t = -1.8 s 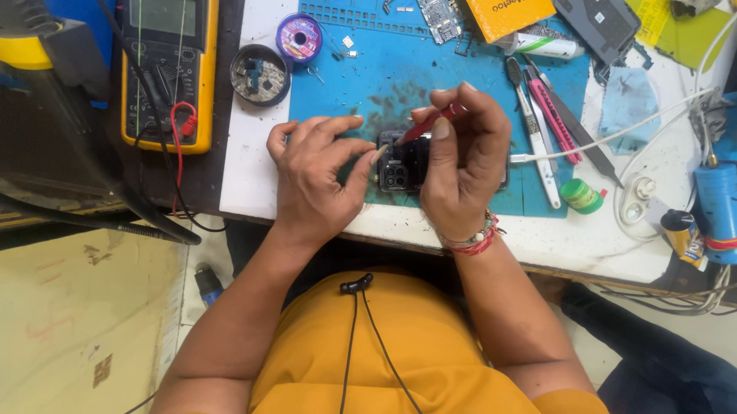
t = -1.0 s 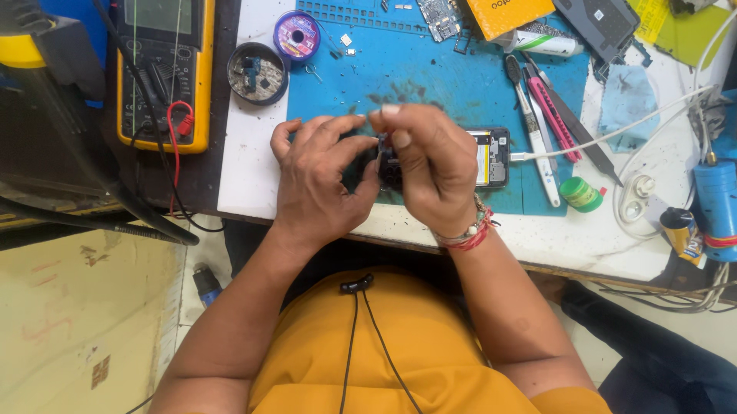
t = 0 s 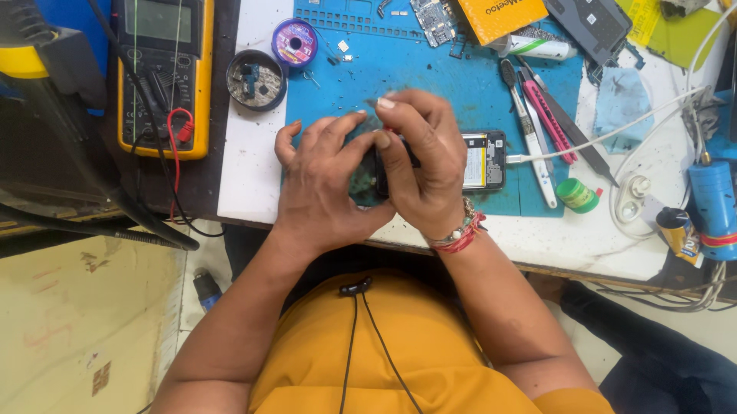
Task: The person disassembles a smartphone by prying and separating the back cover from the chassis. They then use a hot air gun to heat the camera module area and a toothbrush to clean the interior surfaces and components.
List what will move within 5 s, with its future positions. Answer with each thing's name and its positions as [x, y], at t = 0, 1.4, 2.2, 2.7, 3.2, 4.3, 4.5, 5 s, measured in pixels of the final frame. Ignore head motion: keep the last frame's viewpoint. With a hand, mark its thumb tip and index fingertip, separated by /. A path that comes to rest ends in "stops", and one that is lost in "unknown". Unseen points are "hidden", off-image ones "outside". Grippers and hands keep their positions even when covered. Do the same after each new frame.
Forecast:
red precision screwdriver: [382, 122] [417, 139] [392, 131] [384, 137] [382, 139] [447, 171] [445, 179] [436, 187]
left hand: [395, 201]/[377, 131] [371, 166]/[371, 148] [382, 193]/[375, 128] [393, 195]/[375, 111] [395, 203]/[372, 113] [380, 165]/[374, 164] [383, 168]/[373, 166] [385, 170]/[373, 170]
right hand: [389, 131]/[386, 107] [424, 142]/[441, 106] [399, 143]/[391, 122] [388, 146]/[384, 124] [403, 146]/[386, 130] [456, 178]/[492, 150] [449, 187]/[483, 160] [428, 192]/[454, 183]

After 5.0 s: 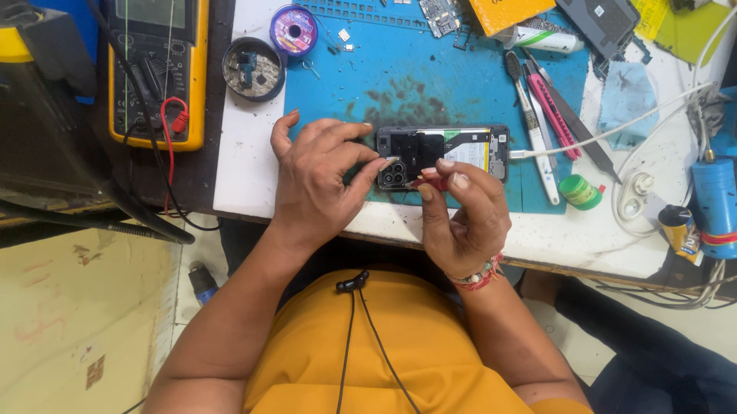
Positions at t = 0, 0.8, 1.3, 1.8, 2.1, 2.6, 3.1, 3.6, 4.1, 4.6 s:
red precision screwdriver: [435, 182] [412, 185] [417, 179] [418, 178] [424, 173] [446, 176] [451, 173] [419, 191] [435, 175] [432, 175]
left hand: [383, 165]/[371, 164] [374, 109]/[369, 103] [386, 195]/[390, 130] [400, 191]/[396, 133] [401, 194]/[395, 133] [404, 196]/[403, 158] [388, 172]/[388, 165] [388, 175]/[388, 167] [371, 176]/[378, 121] [405, 201]/[377, 128]
right hand: [427, 187]/[454, 177] [401, 189]/[410, 178] [416, 177]/[418, 171] [431, 184]/[422, 167] [420, 177]/[431, 158] [455, 178]/[489, 155] [462, 175]/[490, 159] [411, 187]/[416, 188] [448, 176]/[448, 165] [444, 181]/[436, 166]

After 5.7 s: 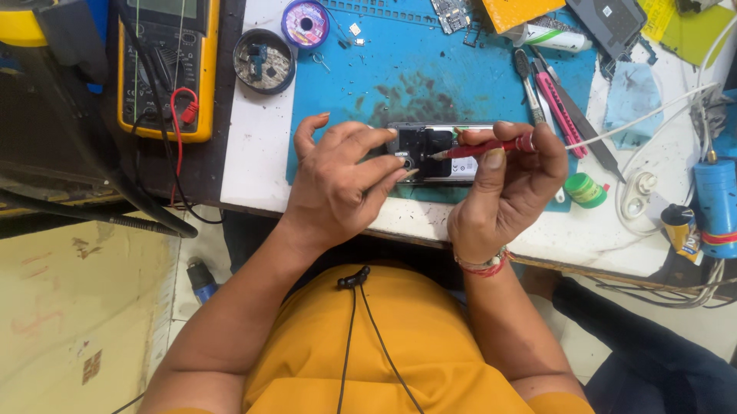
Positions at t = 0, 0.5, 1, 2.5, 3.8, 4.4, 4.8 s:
red precision screwdriver: [484, 148] [464, 151] [435, 156] [442, 134] [475, 142] [421, 162] [416, 167]
left hand: [403, 176]/[399, 163] [391, 167]/[389, 160] [387, 161]/[387, 154] [397, 176]/[393, 167] [386, 118]/[373, 112] [391, 200]/[380, 159] [389, 196]/[382, 162]
right hand: [489, 155]/[530, 135] [474, 158]/[509, 136] [426, 153]/[445, 145] [442, 138]/[449, 116] [489, 147]/[524, 126] [427, 170]/[446, 143] [426, 171]/[445, 144]

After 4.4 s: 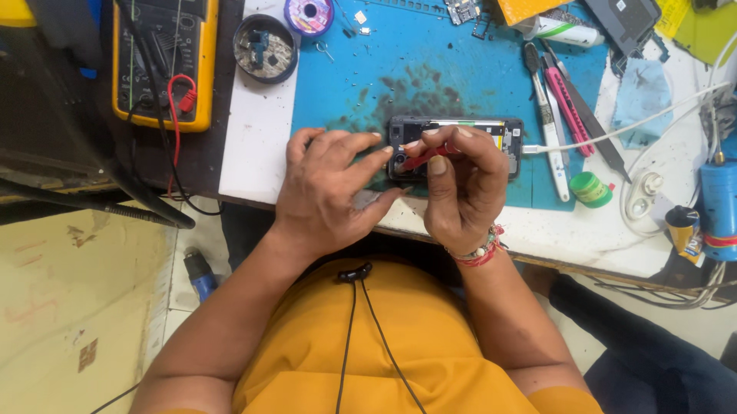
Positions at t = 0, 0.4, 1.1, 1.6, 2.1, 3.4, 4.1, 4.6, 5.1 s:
red precision screwdriver: [428, 155] [423, 160] [398, 179] [398, 176] [402, 166] [424, 161] [439, 150] [504, 134] [436, 159]
left hand: [395, 193]/[386, 150] [393, 189]/[387, 153] [389, 185]/[385, 154] [394, 188]/[387, 154] [395, 182]/[389, 151] [395, 187]/[387, 156] [399, 192]/[389, 162] [373, 186]/[365, 194] [357, 170]/[374, 146]
right hand: [435, 164]/[456, 136] [433, 165]/[454, 137] [390, 182]/[392, 178] [380, 188]/[396, 176] [390, 182]/[402, 170] [443, 161]/[450, 143] [458, 145]/[482, 123] [519, 128]/[558, 105] [439, 164]/[467, 141]

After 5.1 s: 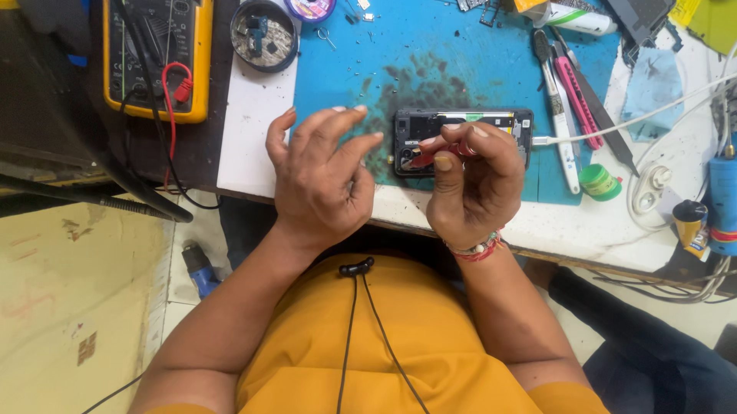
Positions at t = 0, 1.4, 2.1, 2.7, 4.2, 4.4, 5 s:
black smartphone with open back: [462, 141] [462, 141] [462, 141] [462, 141] [451, 97] [453, 78] [365, 89]
red precision screwdriver: [440, 153] [408, 184] [413, 166] [444, 155] [502, 81] [529, 81] [475, 174]
white charging cable: [643, 120] [643, 120] [643, 120] [643, 120] [691, 55] [678, 57] [591, 94]
left hand: [357, 164]/[374, 138] [373, 180]/[389, 160] [370, 176]/[392, 158] [392, 170]/[389, 157] [402, 176]/[403, 155] [428, 184]/[426, 135] [370, 67]/[394, 44]
right hand: [443, 158]/[474, 134] [400, 190]/[399, 188] [420, 170]/[417, 158] [468, 160]/[502, 139] [495, 88]/[484, 72] [496, 82]/[497, 71] [467, 156]/[457, 136]

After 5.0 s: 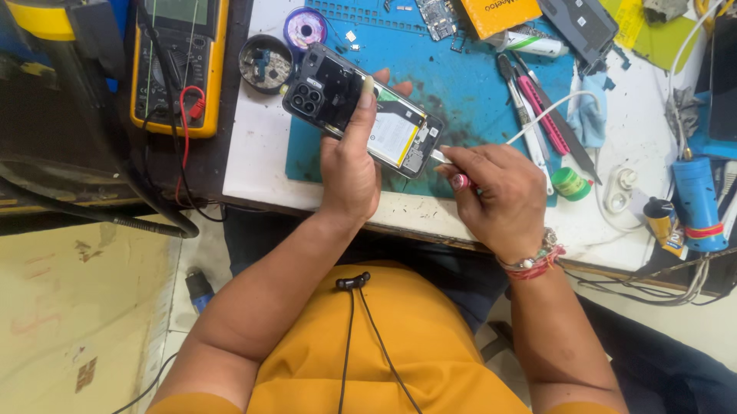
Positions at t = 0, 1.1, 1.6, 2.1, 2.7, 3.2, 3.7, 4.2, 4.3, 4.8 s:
black smartphone with open back: [363, 112] [372, 130] [376, 156] [374, 162] [373, 161] [373, 163] [363, 152] [379, 125] [378, 119] [381, 96]
red precision screwdriver: [463, 183] [559, 79] stops
white charging cable: [553, 106] [644, 53] stops
left hand: [366, 92]/[387, 73] [384, 142]/[388, 113] [394, 169]/[397, 149] [401, 176]/[399, 157] [400, 174]/[398, 157] [401, 178]/[402, 159] [395, 171]/[398, 151] [395, 138]/[395, 109] [397, 132]/[401, 104] [405, 107]/[407, 79]
right hand: [456, 167]/[445, 149] [428, 149]/[459, 140] [434, 167]/[461, 162] [435, 170]/[457, 168] [436, 171]/[456, 166] [433, 173]/[451, 167] [417, 168]/[427, 158] [436, 156]/[461, 150] [436, 149]/[456, 150] [447, 125]/[462, 136]

